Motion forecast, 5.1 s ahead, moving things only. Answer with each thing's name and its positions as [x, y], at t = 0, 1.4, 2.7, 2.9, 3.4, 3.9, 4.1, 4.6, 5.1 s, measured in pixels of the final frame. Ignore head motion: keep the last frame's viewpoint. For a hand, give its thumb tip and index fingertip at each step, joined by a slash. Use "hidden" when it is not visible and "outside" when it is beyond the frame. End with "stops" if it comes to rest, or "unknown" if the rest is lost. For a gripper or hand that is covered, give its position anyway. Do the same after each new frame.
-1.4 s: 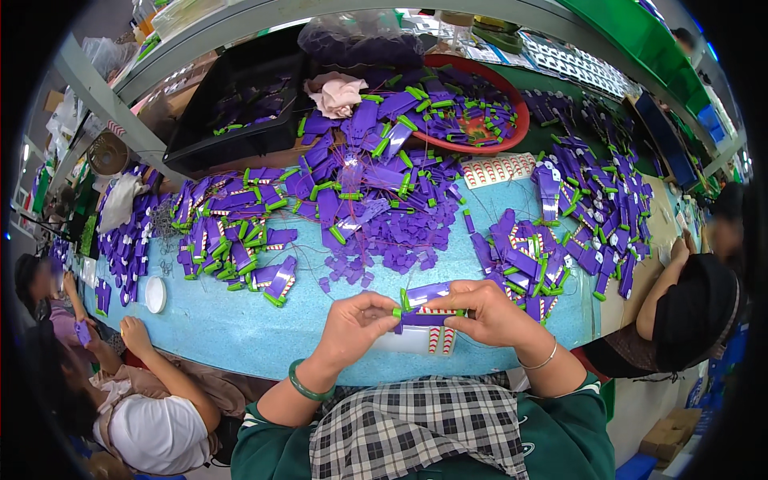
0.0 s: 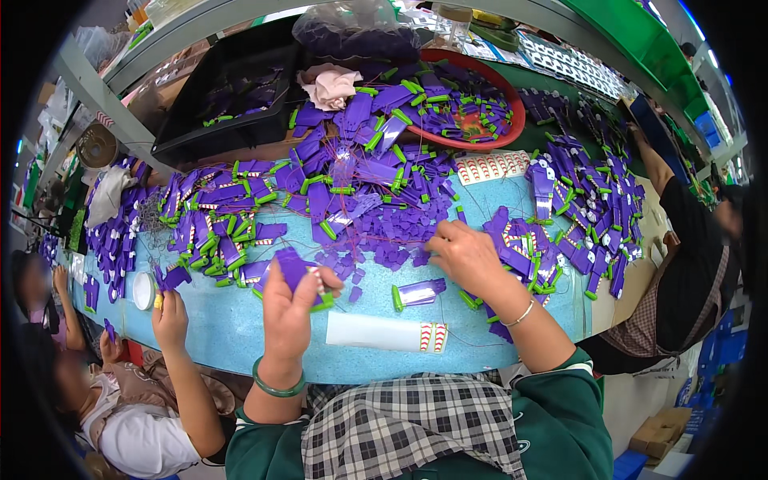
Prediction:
purple plastic toy body with green end: [302, 277] [414, 318] hidden hidden hidden hidden hidden hidden hidden
purple plastic toy body with green end: [418, 294] [418, 294] [420, 286] [357, 272] [391, 315] [390, 312] [389, 311] [384, 308] [395, 302]
red and white teeth sticker: [425, 337] [425, 337] [425, 337] [425, 337] [425, 337] [420, 335] [414, 320] [413, 304] [413, 303]
left hand: [319, 278]/[319, 267] [422, 323]/[418, 323] [411, 293]/[414, 275] [363, 277]/[361, 264] [395, 322]/[396, 310] [395, 320]/[401, 309] [401, 322]/[407, 313] [403, 313]/[407, 313] [400, 312]/[406, 284]
right hand: [437, 256]/[440, 253] [416, 311]/[425, 306] [427, 340]/[433, 328] [426, 336]/[427, 326] [425, 333]/[428, 317] [420, 326]/[421, 320] [427, 325]/[430, 318] [416, 314]/[422, 305] [412, 312]/[416, 309]

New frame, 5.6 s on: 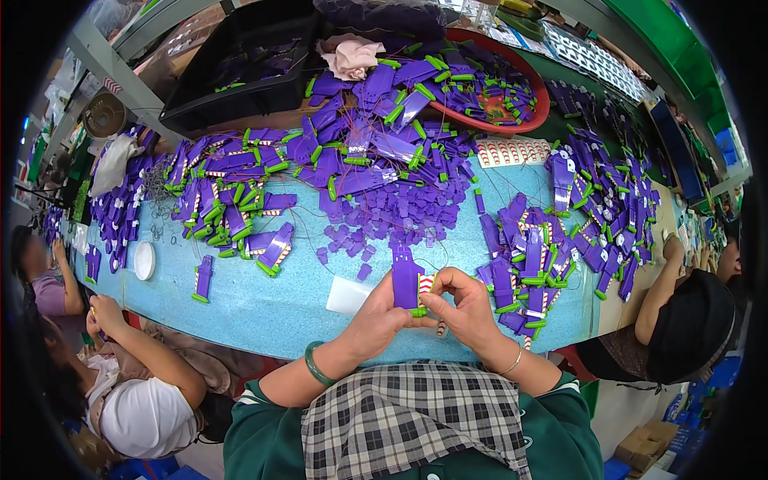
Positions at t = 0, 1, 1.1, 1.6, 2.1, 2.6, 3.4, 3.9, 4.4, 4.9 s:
purple plastic toy body with green end: [407, 283] [426, 313] [424, 321] [412, 307] [426, 331] [444, 293] [445, 272] [447, 264] [442, 309] [404, 303]
red and white teeth sticker: [426, 287] [413, 322] [412, 326] [431, 316] [444, 330] [453, 304] [464, 268] [468, 261] [450, 303] [420, 301]
narrow purple insert with green tip: hidden hidden hidden hidden hidden hidden hidden [414, 251] [422, 304] hidden
left hand: [414, 310]/[423, 272] [426, 299]/[431, 338] [429, 304]/[432, 336] [405, 324]/[403, 329] [408, 335]/[412, 336] [436, 299]/[435, 293] [409, 185]/[409, 180] [409, 252]/[415, 241] [417, 308]/[421, 300] [417, 313]/[415, 303]
right hand: [422, 298]/[430, 294] [413, 319]/[405, 303] [423, 310]/[406, 302] [422, 292]/[424, 298] [419, 313]/[418, 335] [441, 302]/[439, 279] [454, 284]/[444, 266] [457, 280]/[459, 254] [452, 316]/[439, 300] [449, 296]/[446, 283]

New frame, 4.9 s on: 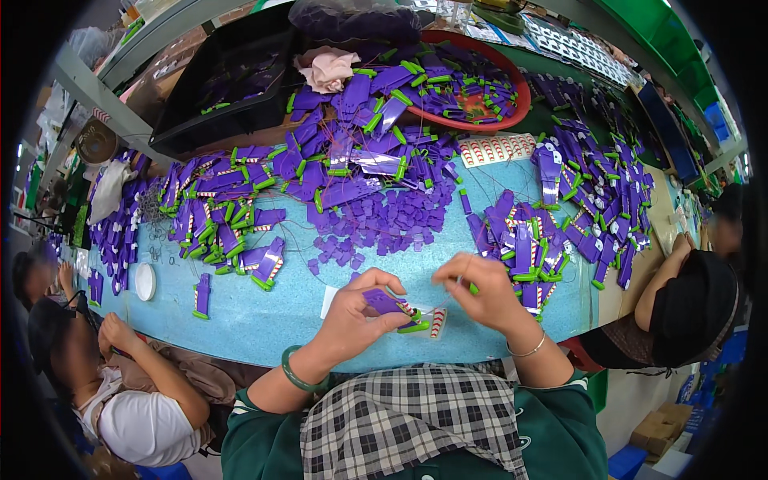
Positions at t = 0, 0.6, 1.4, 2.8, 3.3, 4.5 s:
purple plastic toy body with green end: [394, 308] [304, 275] [388, 293] [426, 315] [535, 232] hidden
nearly empty white sticker backing strip: [384, 313] [384, 313] [384, 313] [384, 313] [384, 313] [361, 319]
red and white teeth sticker: [406, 306] [323, 280] hidden [435, 323] hidden hidden
small purple plastic cap: hidden hidden [409, 287] [434, 287] hidden hidden
left hand: [407, 318]/[405, 308] [316, 268]/[315, 257] [401, 296]/[402, 291] [439, 310]/[446, 315] [349, 203]/[351, 191] [397, 311]/[401, 299]
right hand: [439, 298]/[435, 286] [430, 242]/[443, 235] [414, 290]/[414, 275] [434, 277]/[435, 290] [524, 245]/[532, 231] [425, 322]/[427, 308]

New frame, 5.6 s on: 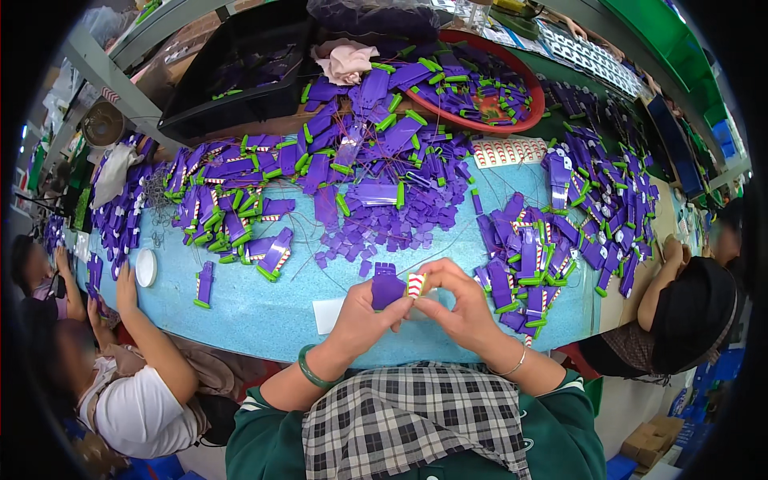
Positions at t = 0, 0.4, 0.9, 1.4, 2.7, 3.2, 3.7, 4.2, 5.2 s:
purple plastic toy body with green end: [388, 289] [398, 280] [398, 282] [406, 297] [401, 309] [420, 323] [431, 317] [497, 264] [439, 290]
red and white teeth sticker: [415, 286] [416, 282] [416, 286] [421, 298] [415, 304] [434, 319] [440, 306] [512, 264] [454, 285]
left hand: [406, 302]/[406, 297] [401, 295]/[409, 266] [403, 306]/[412, 272] [418, 313]/[423, 291] [403, 313]/[399, 304] [403, 328]/[410, 332] [412, 318]/[415, 316] [477, 215]/[478, 210] [403, 293]/[404, 281]
right hand: [425, 292]/[429, 279] [415, 296]/[420, 293] [414, 300]/[423, 297] [420, 299]/[435, 305] [433, 282]/[414, 278] [413, 295]/[423, 307] [447, 323]/[445, 333] [496, 279]/[500, 261] [449, 301]/[446, 279]

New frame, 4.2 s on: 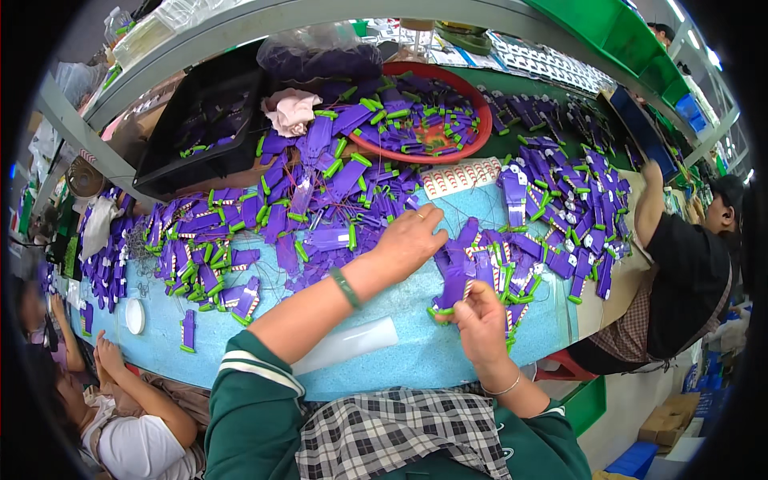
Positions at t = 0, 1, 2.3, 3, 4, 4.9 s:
purple plastic toy body with green end: [454, 292] [398, 322] [367, 343] [262, 310] [371, 339] hidden
red and white teeth sticker: [467, 290] [411, 317] [380, 345] [277, 310] hidden hidden
left hand: [432, 246]/[433, 240] [363, 329]/[363, 317] [370, 353]/[373, 343] [266, 305]/[272, 295] [381, 341]/[379, 347] [313, 248]/[319, 237]
right hand: [455, 306]/[456, 288] [409, 332]/[402, 312] [385, 347]/[374, 328] [384, 278]/[381, 269] [374, 333]/[382, 330] [387, 352]/[378, 336]

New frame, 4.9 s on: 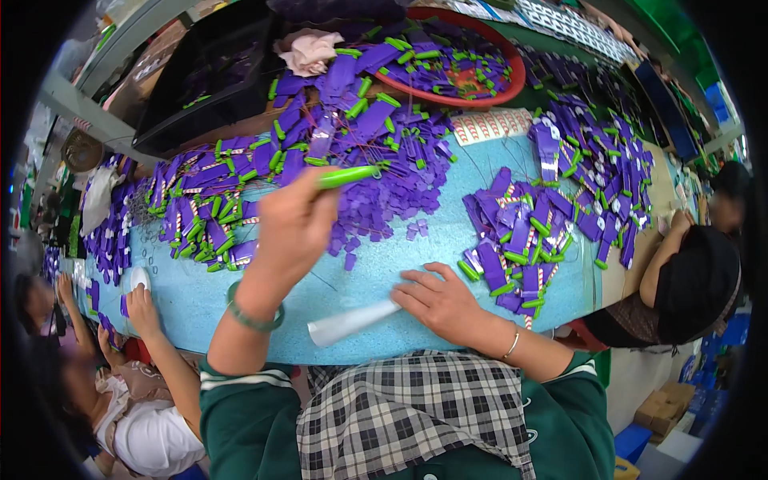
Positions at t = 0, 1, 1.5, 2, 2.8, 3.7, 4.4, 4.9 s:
purple plastic toy body with green end: [341, 181] [373, 275] [351, 281] [356, 280] [360, 294] [327, 302] [341, 301] [359, 290]
full strip of red and white teeth stickers: [491, 125] [491, 125] [491, 125] [488, 130] [436, 285] [416, 295] [416, 308] [418, 323]
red and white teeth sticker: hidden hidden hidden hidden hidden hidden [364, 325] [379, 283]
left hand: [335, 194]/[341, 181] [380, 278]/[387, 268] [359, 282]/[367, 273] [366, 285]/[375, 277] [384, 293]/[380, 289] [353, 297]/[348, 299] [360, 302]/[366, 300] [379, 297]/[379, 293]
right hand: [413, 310]/[404, 293] [561, 240]/[553, 236] [494, 144]/[484, 137] [499, 133]/[484, 122] [397, 299]/[396, 278] [500, 294]/[513, 292] [372, 316]/[374, 308] [389, 282]/[385, 271]

